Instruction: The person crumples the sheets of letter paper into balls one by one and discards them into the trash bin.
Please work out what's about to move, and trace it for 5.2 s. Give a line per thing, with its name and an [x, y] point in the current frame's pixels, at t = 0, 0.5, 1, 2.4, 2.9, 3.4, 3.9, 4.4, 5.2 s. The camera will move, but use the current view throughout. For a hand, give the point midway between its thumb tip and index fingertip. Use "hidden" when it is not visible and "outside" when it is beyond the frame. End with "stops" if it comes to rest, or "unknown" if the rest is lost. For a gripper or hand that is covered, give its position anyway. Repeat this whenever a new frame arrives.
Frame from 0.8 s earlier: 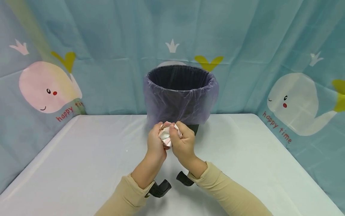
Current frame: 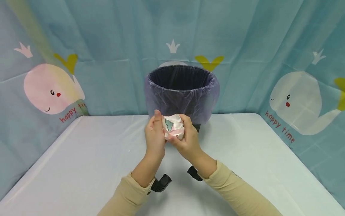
white and pink patterned letter paper: [173, 127] [175, 127] [177, 126] [181, 142] [179, 141] [182, 151] [181, 154] [178, 156] [180, 148]
left hand: [158, 118] [167, 123] [169, 133] [177, 143] [175, 140] [177, 149] [174, 154] [172, 155] [178, 152]
right hand: [169, 126] [175, 121] [172, 129] [180, 140] [174, 139] [179, 149] [178, 153] [180, 152] [178, 142]

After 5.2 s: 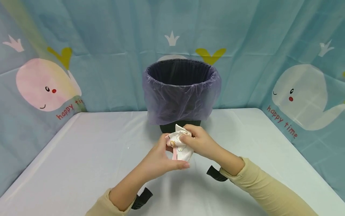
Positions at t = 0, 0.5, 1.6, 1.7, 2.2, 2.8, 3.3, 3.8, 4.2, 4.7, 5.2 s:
white and pink patterned letter paper: [180, 146] [175, 139] [176, 142] [176, 142] [177, 140] [180, 139] [181, 137] [182, 134] [183, 132] [185, 141] [186, 137]
left hand: [178, 150] [167, 144] [170, 143] [170, 142] [165, 138] [179, 141] [178, 143] [178, 137] [174, 132] [180, 140] [179, 138]
right hand: [178, 140] [170, 135] [175, 145] [178, 145] [177, 139] [181, 135] [177, 134] [180, 129] [179, 136] [177, 142] [174, 141]

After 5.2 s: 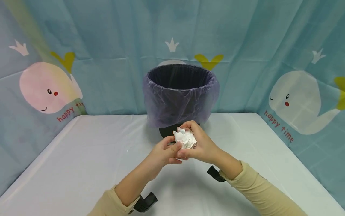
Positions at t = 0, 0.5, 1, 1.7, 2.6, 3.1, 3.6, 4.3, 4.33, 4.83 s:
white and pink patterned letter paper: [185, 139] [181, 141] [179, 143] [175, 135] [181, 134] [178, 133] [180, 138] [183, 139] [183, 139] [179, 136]
left hand: [178, 140] [176, 142] [174, 142] [170, 138] [175, 134] [170, 132] [172, 137] [175, 138] [175, 138] [171, 132]
right hand: [174, 142] [173, 143] [172, 139] [174, 132] [178, 124] [170, 130] [172, 141] [175, 140] [175, 140] [170, 138]

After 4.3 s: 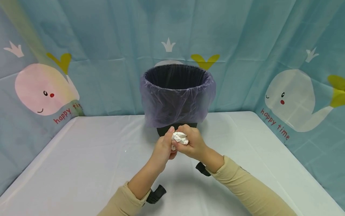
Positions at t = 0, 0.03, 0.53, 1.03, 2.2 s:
white and pink patterned letter paper: [180, 139] [180, 139] [176, 136] [177, 132] [194, 115]
right hand: [172, 139] [172, 139] [167, 138] [170, 133] [189, 121]

